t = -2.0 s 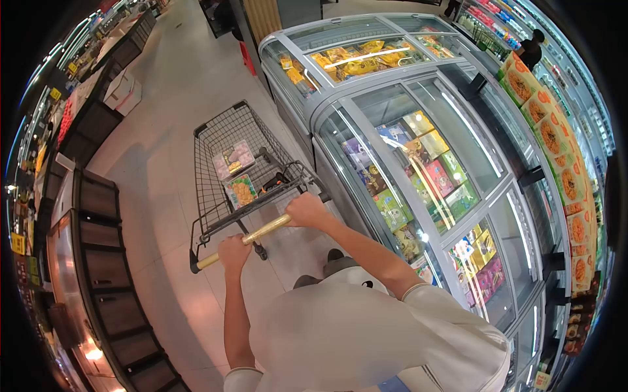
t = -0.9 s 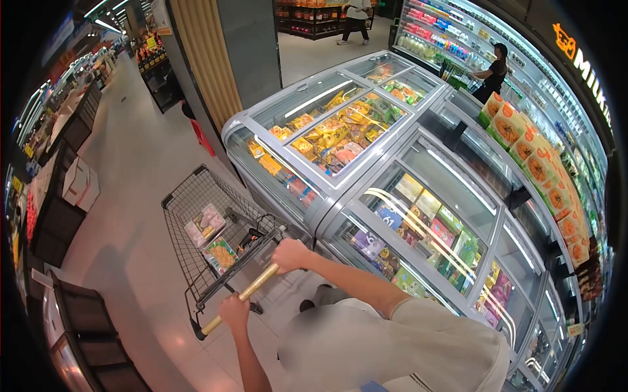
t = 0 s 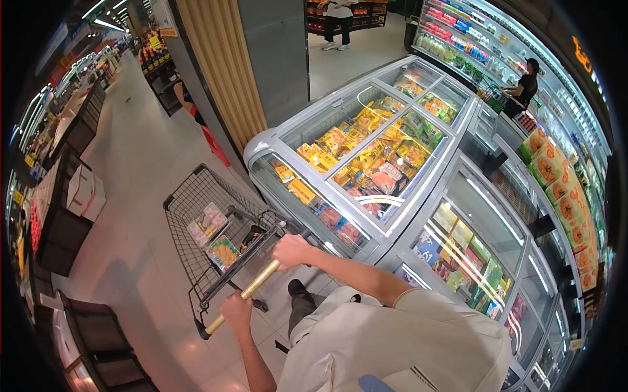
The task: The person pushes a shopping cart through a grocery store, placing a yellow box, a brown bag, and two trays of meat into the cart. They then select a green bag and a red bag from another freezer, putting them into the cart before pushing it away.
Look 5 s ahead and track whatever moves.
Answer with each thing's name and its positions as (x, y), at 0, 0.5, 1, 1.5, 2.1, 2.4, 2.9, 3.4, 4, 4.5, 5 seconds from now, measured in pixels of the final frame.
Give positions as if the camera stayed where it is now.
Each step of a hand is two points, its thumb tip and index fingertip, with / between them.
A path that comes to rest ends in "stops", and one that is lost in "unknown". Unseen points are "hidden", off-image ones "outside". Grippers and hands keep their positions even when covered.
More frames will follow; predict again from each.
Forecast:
shopping cart: (222, 238) (212, 228) (215, 228) (216, 224) stops
sliding glass freezer lid: (339, 127) (339, 127) (339, 127) (339, 127) (343, 136) (363, 146) (389, 162) stops
left hand: (246, 295)/(241, 297) (227, 272)/(222, 273) (233, 267)/(225, 265) (262, 213)/(261, 206) (288, 197)/(287, 192) (292, 197)/(291, 194) (294, 195)/(294, 191) (288, 201)/(287, 198) (290, 196)/(290, 197) (285, 198)/(286, 197) (284, 185)/(289, 188)
right hand: (278, 269)/(285, 258) (256, 243)/(257, 235) (285, 211)/(274, 203) (328, 123)/(331, 114) (336, 109)/(337, 107) (354, 122)/(356, 119) (379, 140)/(381, 137) (374, 130)/(376, 132) (311, 160)/(319, 150) (310, 156)/(319, 147) (326, 138)/(330, 148)

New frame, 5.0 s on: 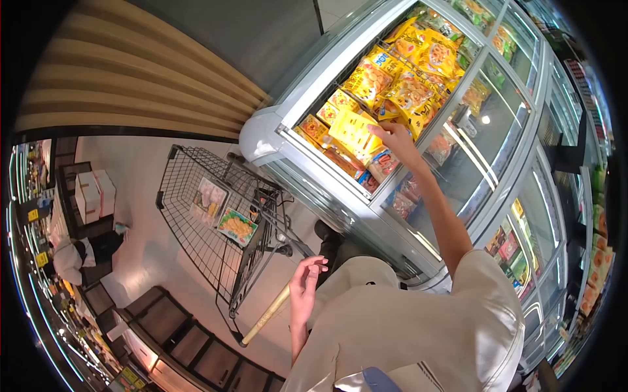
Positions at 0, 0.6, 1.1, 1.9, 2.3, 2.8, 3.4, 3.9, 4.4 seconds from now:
yellow carton: (355, 134) (301, 267) (238, 258) (226, 221) (238, 183) (239, 180) (233, 182) stops
left hand: (315, 265)/(322, 259) (270, 277)/(292, 252) (227, 283)/(238, 255) (204, 240)/(205, 225) (226, 194)/(224, 188) (230, 187)/(225, 183) (296, 138)/(301, 132) (286, 173)/(289, 166) (278, 186)/(281, 179)
right hand: (369, 129)/(373, 135) (298, 287)/(270, 260) (206, 285)/(179, 259) (201, 244)/(217, 217) (228, 186)/(233, 177) (217, 191)/(215, 181) (341, 129)/(345, 118) (306, 141)/(312, 123) (302, 143)/(304, 130)

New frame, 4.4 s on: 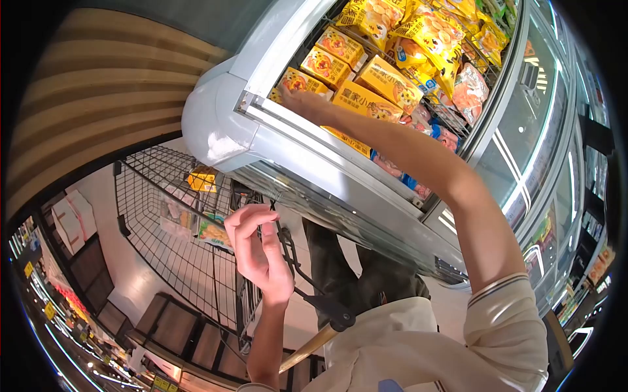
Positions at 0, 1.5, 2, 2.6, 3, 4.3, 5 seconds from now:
yellow carton: (282, 100) (371, 140) (177, 310) (150, 303) (183, 236) (217, 203) (221, 198)
left hand: (266, 225)/(269, 211) (239, 257)/(240, 230) (181, 292)/(194, 267) (161, 286)/(168, 266) (181, 234)/(192, 223) (214, 215)/(209, 206) (224, 211)/(204, 206)
right hand: (287, 112)/(286, 93) (419, 178)/(408, 92) (208, 320)/(166, 314) (157, 295)/(138, 271) (183, 226)/(179, 209) (220, 218)/(220, 203) (221, 212)/(215, 197)

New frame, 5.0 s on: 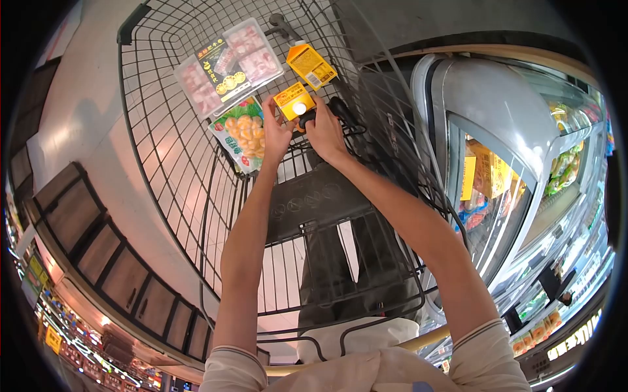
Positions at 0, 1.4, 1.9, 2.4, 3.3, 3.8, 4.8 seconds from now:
shopping cart: (280, 157) (467, 292) (457, 281) (416, 331) (269, 334) (266, 346) (284, 380)
sliding glass freezer lid: hidden (536, 246) (559, 193) (582, 211) stops
yellow carton: (294, 102) (281, 107) stops
left hand: (299, 120)/(276, 94) (404, 362)/(404, 347) (402, 358)/(404, 352) (393, 368)/(398, 366) (267, 369)/(247, 362) (239, 370)/(226, 361) (208, 384)/(204, 383)
right hand: (309, 121)/(315, 98) (550, 226)/(556, 226) (574, 164)/(581, 161) (539, 286)/(550, 272) (342, 371)/(349, 365) (305, 379)/(308, 375) outside/(240, 390)

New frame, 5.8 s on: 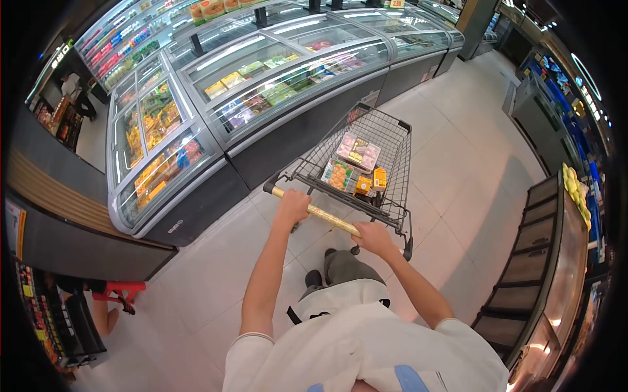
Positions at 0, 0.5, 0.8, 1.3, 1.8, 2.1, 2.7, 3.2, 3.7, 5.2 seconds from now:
shopping cart: (361, 171) (382, 148) (390, 134) (396, 118) (401, 104) (402, 97) (408, 85) (413, 81) (420, 80) (431, 72)
left hand: (303, 208)/(303, 208) (338, 169)/(337, 168) (351, 149)/(351, 149) (366, 124)/(365, 123) (372, 99)/(372, 97) (375, 89)/(374, 87) (386, 72)/(385, 71) (395, 65)/(394, 64) (404, 58)/(403, 58) outside
right hand: (353, 236)/(354, 228) (380, 196)/(386, 191) (393, 174)/(399, 170) (403, 144)/(408, 141) (404, 118)/(408, 115) (404, 105)/(409, 104) (412, 86)/(416, 84) (419, 76)/(422, 76) (425, 74)/(429, 73) (409, 42)/(412, 44)

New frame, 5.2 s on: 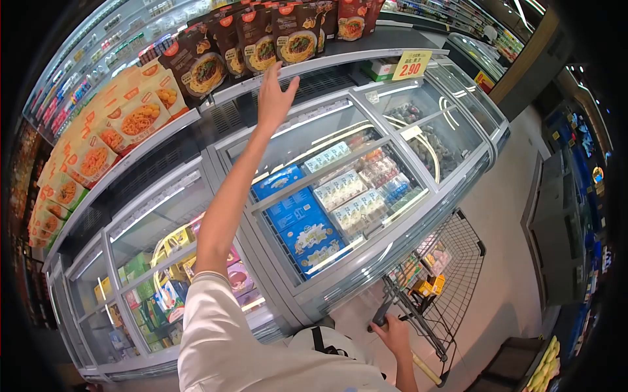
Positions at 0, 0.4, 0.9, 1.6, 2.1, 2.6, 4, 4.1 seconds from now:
brown pasta bag: (258, 41) (256, 45) (301, 78) (416, 292) (428, 315) (420, 308) (418, 271) (424, 271)
left hand: (298, 78)/(281, 63) (288, 30)/(271, 26) (258, 60)/(263, 55) (409, 310)/(405, 288) (422, 327)/(420, 315) (412, 317)/(409, 310) (416, 282)/(412, 272) (422, 289)/(421, 282)
right hand: (373, 326)/(385, 320) (383, 316)/(394, 311) (390, 280)/(405, 254) (422, 323)/(423, 308) (426, 344)/(426, 333) (419, 336)/(420, 326) (415, 289)/(422, 283) (419, 291)/(426, 284)

